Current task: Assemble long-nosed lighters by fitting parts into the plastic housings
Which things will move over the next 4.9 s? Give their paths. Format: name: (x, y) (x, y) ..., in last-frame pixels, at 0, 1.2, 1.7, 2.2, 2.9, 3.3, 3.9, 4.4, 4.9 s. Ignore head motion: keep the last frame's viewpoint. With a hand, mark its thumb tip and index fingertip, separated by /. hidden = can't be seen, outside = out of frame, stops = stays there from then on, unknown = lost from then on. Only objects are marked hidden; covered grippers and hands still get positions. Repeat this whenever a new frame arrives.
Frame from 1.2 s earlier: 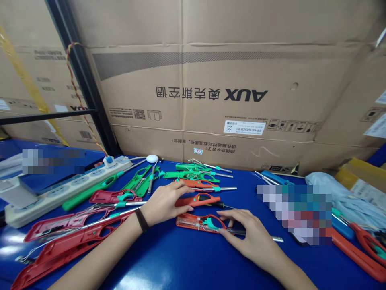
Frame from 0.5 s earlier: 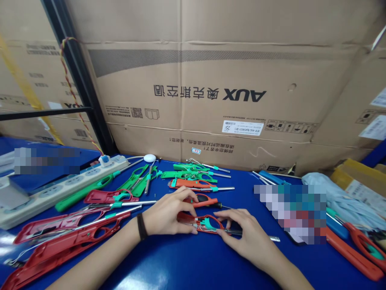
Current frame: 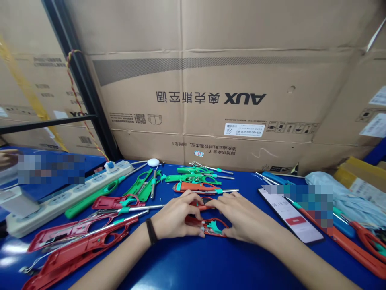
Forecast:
orange long-nosed lighter body with metal nozzle: (210, 228) (210, 231) (210, 231) (210, 231) (215, 234) (214, 233) (213, 230) stops
orange lighter housing cover: (204, 206) (205, 206) (201, 205) (208, 217) (211, 227) (210, 226) (209, 225) stops
left hand: (205, 239)/(202, 225) (202, 215)/(201, 207) (196, 217)/(193, 205) (202, 233)/(196, 218) (206, 244)/(204, 223) (208, 243)/(202, 224) (202, 241)/(200, 222) (195, 236)/(198, 221) (198, 235)/(196, 222)
right hand: (226, 232)/(208, 211) (231, 212)/(230, 217) (234, 209)/(233, 213) (238, 201)/(235, 202) (233, 206)/(231, 208) (220, 237)/(214, 218) (219, 237)/(212, 218) (219, 234)/(211, 221) (218, 234)/(212, 223)

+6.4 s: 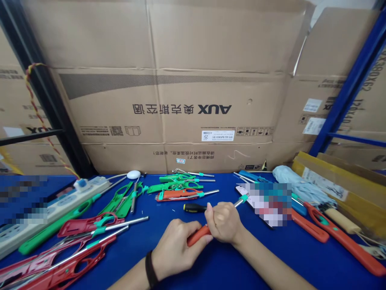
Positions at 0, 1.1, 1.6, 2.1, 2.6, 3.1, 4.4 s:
orange long-nosed lighter body with metal nozzle: (202, 233) (202, 211) (200, 212) (201, 211) (199, 216) (198, 203) (198, 206)
orange lighter housing cover: (200, 234) (200, 211) (198, 212) (199, 213) (198, 219) (196, 203) (196, 208)
left hand: (208, 237)/(193, 248) (198, 219)/(195, 225) (197, 221)/(191, 232) (198, 221)/(194, 230) (200, 223)/(194, 226) (193, 212)/(193, 204) (193, 211)/(191, 211)
right hand: (206, 205)/(209, 223) (221, 183)/(219, 186) (214, 188)/(216, 192) (211, 193)/(211, 191) (203, 204)/(202, 205) (207, 200)/(205, 194) (210, 193)/(208, 191)

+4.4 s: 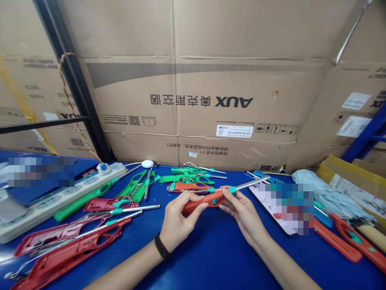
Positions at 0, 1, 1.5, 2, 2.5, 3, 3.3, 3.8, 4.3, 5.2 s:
orange long-nosed lighter body with metal nozzle: (210, 201) (215, 200) (216, 205) (216, 203) (217, 228) (215, 233) (213, 231) (193, 246) (30, 276) (88, 195)
orange lighter housing cover: (207, 201) (213, 201) (214, 206) (214, 203) (214, 225) (213, 231) (210, 229) (191, 244) (27, 275) (89, 194)
left hand: (205, 205)/(203, 204) (208, 208)/(209, 205) (204, 210)/(208, 206) (205, 207)/(210, 208) (213, 236)/(203, 220) (210, 232)/(203, 217) (198, 206)/(192, 206) (188, 259)/(207, 231) (45, 269)/(61, 242) (98, 190)/(93, 189)
right hand: (224, 189)/(220, 187) (245, 175)/(235, 173) (261, 171)/(250, 178) (262, 169)/(250, 175) (299, 163)/(282, 172) (236, 185)/(235, 195) (227, 195)/(227, 206) (233, 191)/(232, 201) (229, 198)/(229, 204) (225, 200)/(226, 211)

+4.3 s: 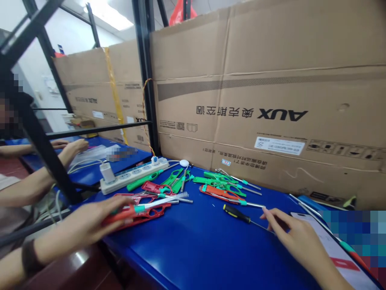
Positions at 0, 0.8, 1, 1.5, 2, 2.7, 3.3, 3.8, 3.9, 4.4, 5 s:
orange long-nosed lighter body with metal nozzle: (121, 216) (148, 176) (152, 173) (151, 182) stops
orange lighter housing cover: (119, 215) (147, 176) (152, 173) (150, 181) stops
black and yellow screwdriver: (237, 214) (237, 214) (237, 214) (237, 214) (230, 216) (257, 224) (254, 226) (262, 229) (266, 228) (264, 237) (235, 246)
orange lighter housing base half: (221, 196) (221, 196) (221, 196) (221, 196) (226, 195) (223, 199) (228, 214) (215, 213) (215, 213) (217, 215) (213, 226)
orange lighter housing cover: (222, 193) (222, 193) (222, 193) (222, 193) (226, 191) (225, 194) (230, 205) (225, 199) (228, 199) stops
metal nozzle tube with teal collar and white wires: (250, 205) (250, 205) (250, 205) (250, 205) (250, 205) (250, 205) (247, 212) (243, 219) (245, 218) (260, 251) (279, 252)
small teal plastic trigger piece: hidden hidden hidden hidden hidden hidden hidden (196, 206) (196, 206) (199, 203) (212, 196)
left hand: (126, 215)/(133, 203) (152, 174)/(149, 173) (158, 173)/(153, 171) (207, 188)/(206, 191) (218, 197)/(219, 193) (215, 200)/(217, 196) (219, 214)/(222, 204) (214, 195)/(217, 194) (217, 197)/(215, 198) (200, 204)/(199, 202) (210, 204)/(210, 200)
right hand: (263, 213)/(262, 220) (257, 214)/(256, 226) (262, 211)/(261, 223) (270, 205)/(269, 218) (232, 220)/(228, 211) (245, 213)/(251, 224) (254, 226)/(246, 217) (248, 224)/(246, 224) (249, 221)/(247, 222) (245, 238)/(246, 239) (222, 251)/(218, 238)

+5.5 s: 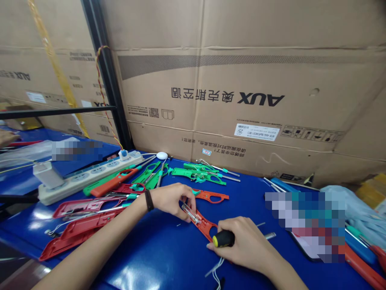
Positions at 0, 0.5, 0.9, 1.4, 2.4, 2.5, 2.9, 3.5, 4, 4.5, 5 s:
black and yellow screwdriver: (224, 239) (230, 236) (232, 236) (231, 237) (247, 240) (248, 237) (249, 231) (246, 230) (243, 242) (239, 237) (238, 234)
orange lighter housing base half: (203, 224) (206, 223) (204, 229) (206, 226) (213, 224) (213, 224) (215, 220) (214, 210) stops
metal nozzle tube with teal collar and white wires: (266, 237) (271, 231) (270, 225) (269, 225) (243, 265) (245, 260) (250, 255) (252, 255) (272, 227) (290, 243) (291, 244)
small clear gas tank: (190, 213) (183, 200) (187, 209) (188, 210) (177, 208) (177, 208) (177, 208) (177, 208) (177, 208) (176, 205) (193, 207)
left hand: (191, 223)/(195, 216) (184, 209)/(185, 202) (197, 223)/(198, 218) (194, 221)/(197, 221) (196, 193)/(193, 191) (198, 194)/(195, 189) (212, 233)/(209, 217) (194, 198)/(190, 199) (188, 188)/(187, 191) (174, 208)/(176, 204) (189, 210)/(192, 208)
right hand: (211, 245)/(226, 247) (230, 243)/(226, 240) (230, 245)/(227, 244) (232, 246)/(231, 244) (234, 259)/(250, 250) (234, 250)/(251, 248) (241, 237)/(245, 238) (236, 238)/(236, 236) (232, 257)/(236, 252) (226, 250)/(229, 241) (228, 246)/(228, 240)

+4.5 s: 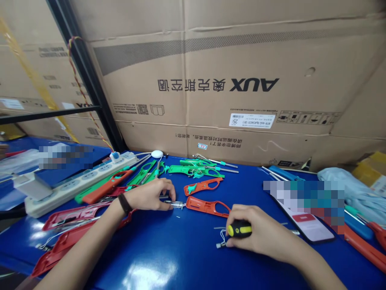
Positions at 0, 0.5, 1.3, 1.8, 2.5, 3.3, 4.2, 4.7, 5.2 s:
black and yellow screwdriver: (239, 230) (238, 227) (232, 227) (235, 216) stops
metal nozzle tube with teal collar and white wires: (291, 232) (291, 233) (282, 228) (284, 228) (284, 227) (281, 225) stops
small clear gas tank: (174, 204) (191, 204) (203, 224) (206, 209) stops
left hand: (172, 208)/(174, 203) (187, 208)/(190, 205) (199, 228)/(206, 223) (203, 212)/(212, 204) (204, 212)/(211, 207) stops
right hand: (228, 244)/(230, 235) (229, 240)/(230, 234) (223, 231)/(225, 231) (224, 222)/(229, 225) (223, 214)/(230, 222) (224, 216)/(226, 223) (224, 216)/(226, 223) (225, 217)/(225, 223) (223, 216)/(223, 220)

